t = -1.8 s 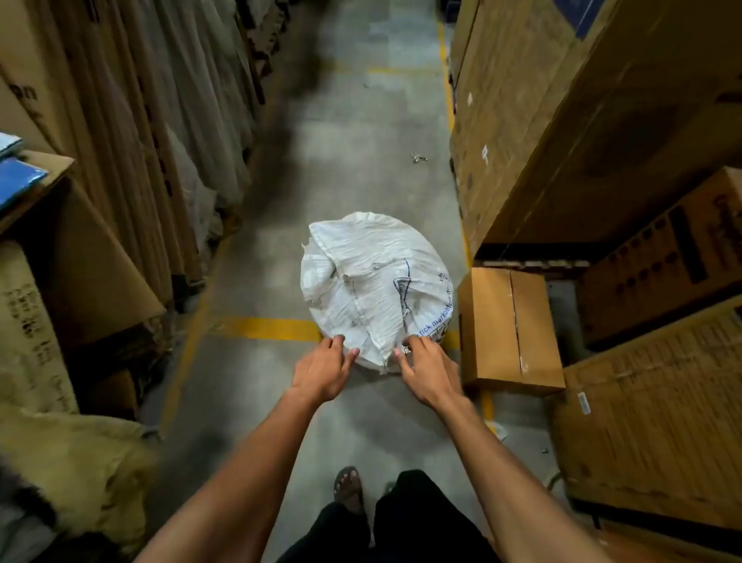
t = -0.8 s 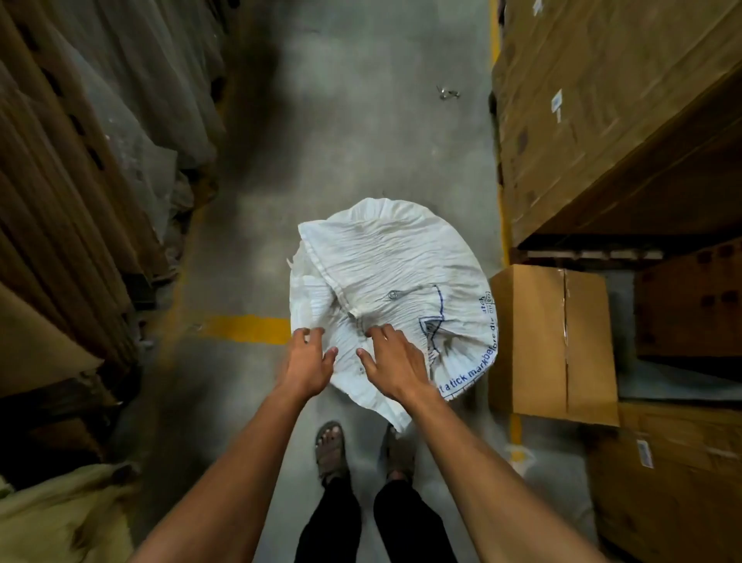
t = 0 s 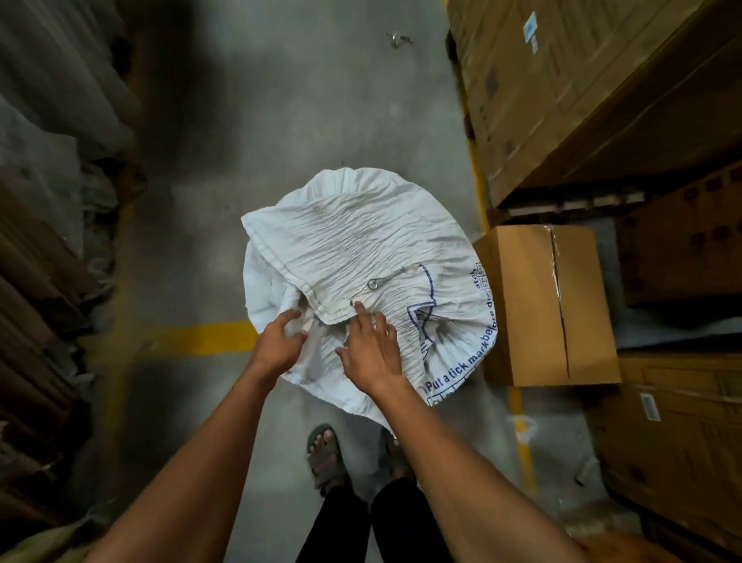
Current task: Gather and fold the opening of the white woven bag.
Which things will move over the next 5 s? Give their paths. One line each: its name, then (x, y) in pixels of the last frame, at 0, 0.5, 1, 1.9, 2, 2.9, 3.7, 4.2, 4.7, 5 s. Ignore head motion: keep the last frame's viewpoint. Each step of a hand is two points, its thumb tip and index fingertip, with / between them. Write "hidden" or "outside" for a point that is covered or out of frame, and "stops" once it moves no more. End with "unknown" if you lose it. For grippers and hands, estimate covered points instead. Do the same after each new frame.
white woven bag: (371, 290) (369, 303) (367, 284) (363, 296) (374, 298) (373, 306) (381, 302) (371, 299) stops
left hand: (305, 331)/(302, 312) (224, 307)/(254, 277) (195, 316)/(223, 300) (183, 304)/(188, 253) (214, 320)/(234, 296) (185, 314)/(224, 306) (266, 317)/(255, 308) (261, 260)/(253, 270) (258, 261)/(256, 261) (252, 268)/(252, 259)
right hand: (340, 346)/(357, 315) (461, 295)/(465, 266) (509, 270)/(539, 246) (330, 313)/(307, 303) (322, 309)/(292, 296) (354, 279)/(300, 243) (335, 284)/(336, 282) (345, 247)/(327, 229) (330, 260)/(345, 250) (335, 270)/(324, 252)

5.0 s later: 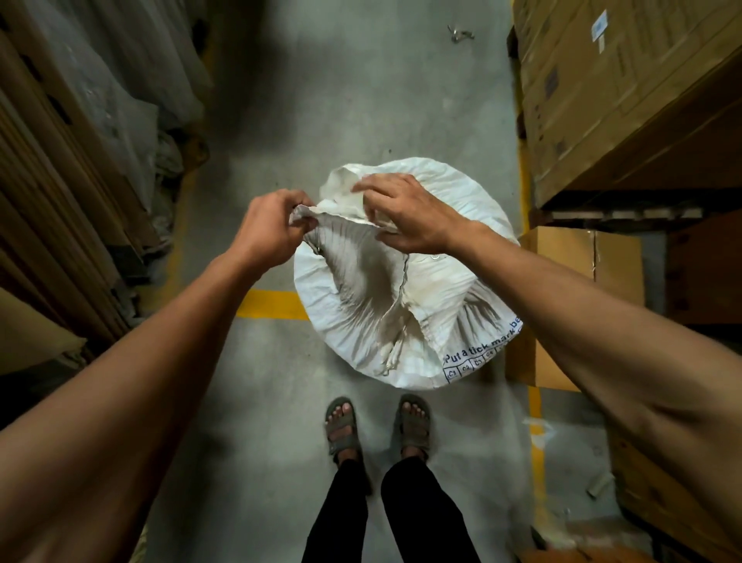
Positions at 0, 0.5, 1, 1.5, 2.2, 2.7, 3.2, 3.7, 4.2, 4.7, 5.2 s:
left hand: (312, 224)/(313, 216) (296, 230)/(301, 222) (370, 288)/(381, 273) (371, 234)/(371, 204) (318, 204)/(315, 203) (318, 213)/(328, 194) (364, 252)/(385, 236) (365, 225)/(371, 180) (337, 237)/(343, 221) (346, 243)/(358, 226) (347, 241)/(360, 226)
right hand: (383, 236)/(376, 218) (394, 241)/(387, 226) (391, 201)/(394, 194) (373, 210)/(396, 216) (411, 223)/(413, 218) (419, 231)/(391, 226) (402, 234)/(375, 217) (397, 252)/(422, 192) (514, 259)/(520, 242) (444, 250)/(445, 252) (496, 260)/(554, 203)

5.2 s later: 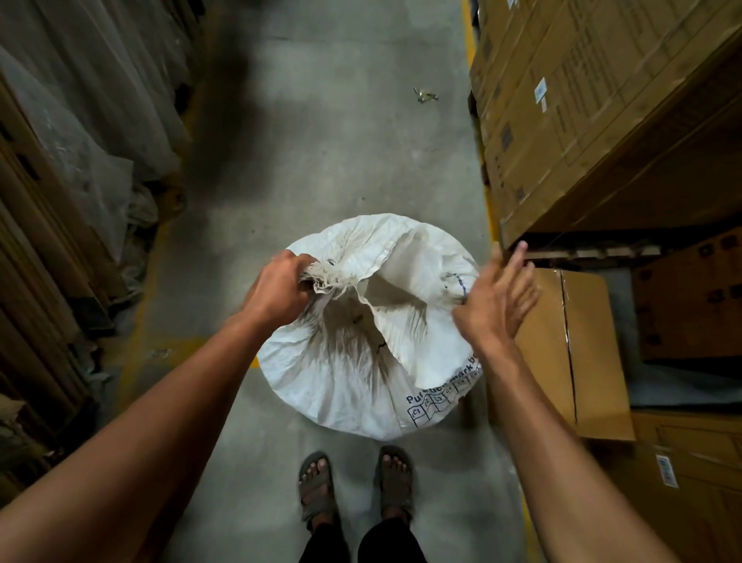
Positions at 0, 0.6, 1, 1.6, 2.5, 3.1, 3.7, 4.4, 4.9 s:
white woven bag: (373, 327) (370, 327) (372, 324) (380, 322) (376, 319) (381, 325) (383, 324) (390, 322) (390, 329)
left hand: (302, 290)/(316, 275) (298, 298)/(306, 275) (305, 290)/(306, 271) (370, 305)/(390, 278) (338, 287)/(344, 262) (380, 300)/(387, 281) (360, 289)/(362, 262) (383, 281)/(381, 250) (405, 266)/(370, 241)
right hand: (453, 305)/(503, 248) (384, 300)/(378, 271) (395, 265)/(400, 266) (371, 273)/(376, 272) (431, 274)/(423, 266) (381, 274)/(382, 267) (422, 259)/(432, 260) (410, 280)/(407, 255) (371, 281)/(374, 282)

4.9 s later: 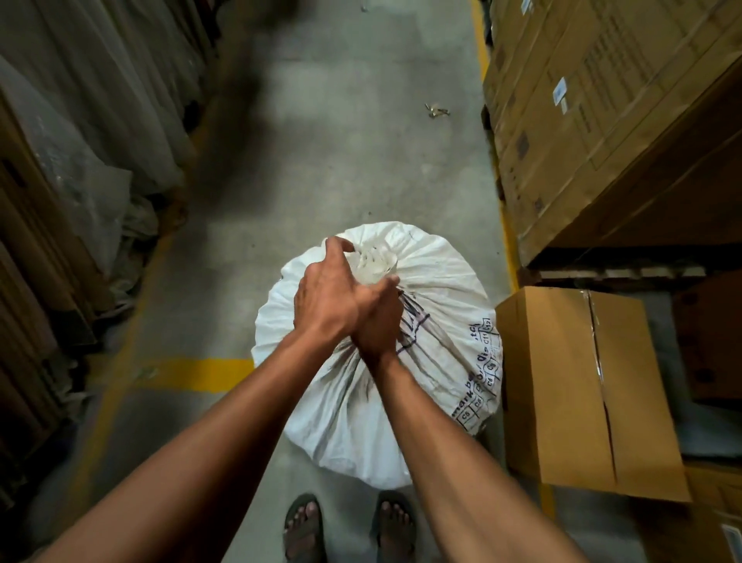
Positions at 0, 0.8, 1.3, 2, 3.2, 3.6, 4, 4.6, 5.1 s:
white woven bag: (377, 354) (384, 378) (378, 404) (381, 413) (376, 407) (374, 412) (377, 412) (376, 405) (373, 423)
left hand: (393, 276)/(353, 246) (383, 284)/(357, 285) (381, 360)/(363, 282) (379, 322)/(372, 295) (379, 328)/(371, 310) (377, 331)/(371, 298) (381, 327)/(362, 294) (380, 315)/(356, 299) (359, 322)/(346, 305)
right hand: (357, 296)/(361, 297) (339, 319)/(392, 278) (372, 325)/(365, 301) (370, 324)/(392, 270) (373, 303)/(357, 289) (375, 299)/(362, 284) (337, 347)/(366, 302) (351, 329)/(364, 304) (363, 334)/(394, 305)

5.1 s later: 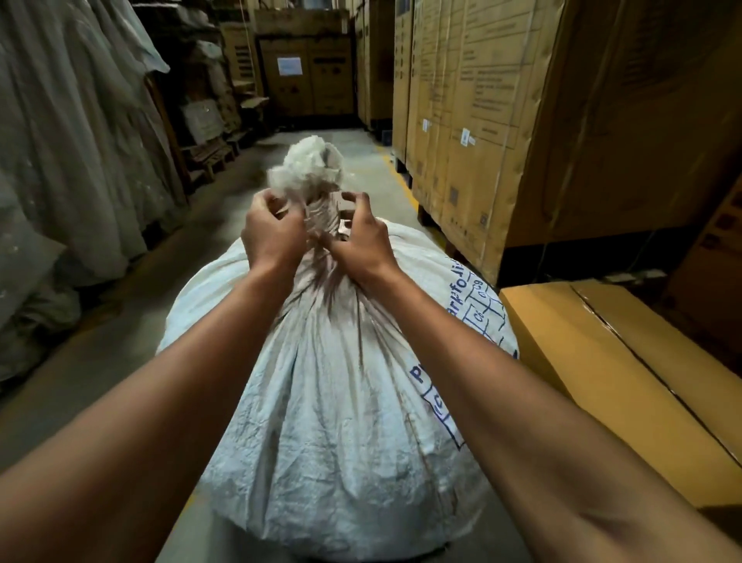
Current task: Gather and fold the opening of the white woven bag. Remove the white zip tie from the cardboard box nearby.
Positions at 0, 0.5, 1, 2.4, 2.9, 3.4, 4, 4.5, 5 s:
white woven bag: (336, 371) (473, 400) stops
white zip tie: hidden hidden (545, 498) (545, 498) (543, 487) (541, 477) (573, 441) (609, 391) (650, 292)
left hand: (300, 198)/(284, 192) (482, 258)/(488, 238) (606, 402)/(610, 388) (550, 426)/(566, 414) (533, 444)/(547, 435) (533, 450)/(547, 441) (530, 448)/(541, 437) (546, 371)/(566, 400) (568, 341)/(586, 346)
right hand: (310, 232)/(345, 200) (472, 258)/(473, 247) (702, 401)/(666, 393) (517, 471)/(519, 464) (512, 487)/(509, 479) (522, 493)/(519, 483) (560, 426)/(562, 428) (600, 361)/(590, 376) (624, 361)/(603, 369)

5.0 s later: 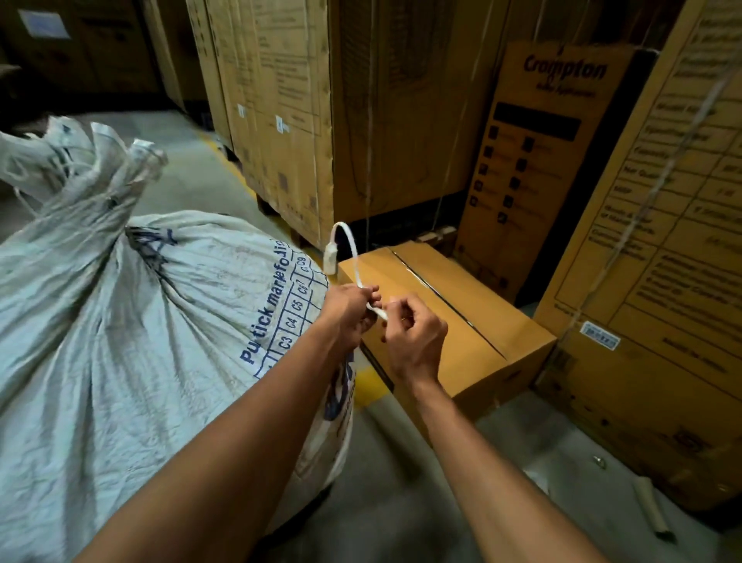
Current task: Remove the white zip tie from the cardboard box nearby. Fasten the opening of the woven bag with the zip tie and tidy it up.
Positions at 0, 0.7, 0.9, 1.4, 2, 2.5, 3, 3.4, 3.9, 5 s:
white woven bag: (156, 354) (156, 354) (156, 354) (159, 357) (165, 357) (166, 356) (164, 361) (168, 355) (166, 369) (182, 373)
white zip tie: (351, 246) (220, 186) (169, 191) (218, 149) (168, 171) outside outside outside outside (74, 257)
left hand: (369, 293)/(380, 293) (228, 255)/(247, 263) (171, 248)/(190, 260) (99, 197)/(63, 176) (112, 220)/(61, 210) (106, 222)/(68, 202) (107, 228)/(79, 207) (114, 218)/(88, 222) (24, 234)/(27, 230) (123, 276)/(121, 259)
right hand: (396, 297)/(387, 307) (291, 223)/(288, 228) (240, 228)/(246, 221) (281, 194)/(269, 201) (235, 221)/(220, 224) (142, 226)/(127, 239) (134, 259)/(125, 257) (106, 239)/(119, 234) (63, 231)/(117, 235) (110, 261)/(133, 274)

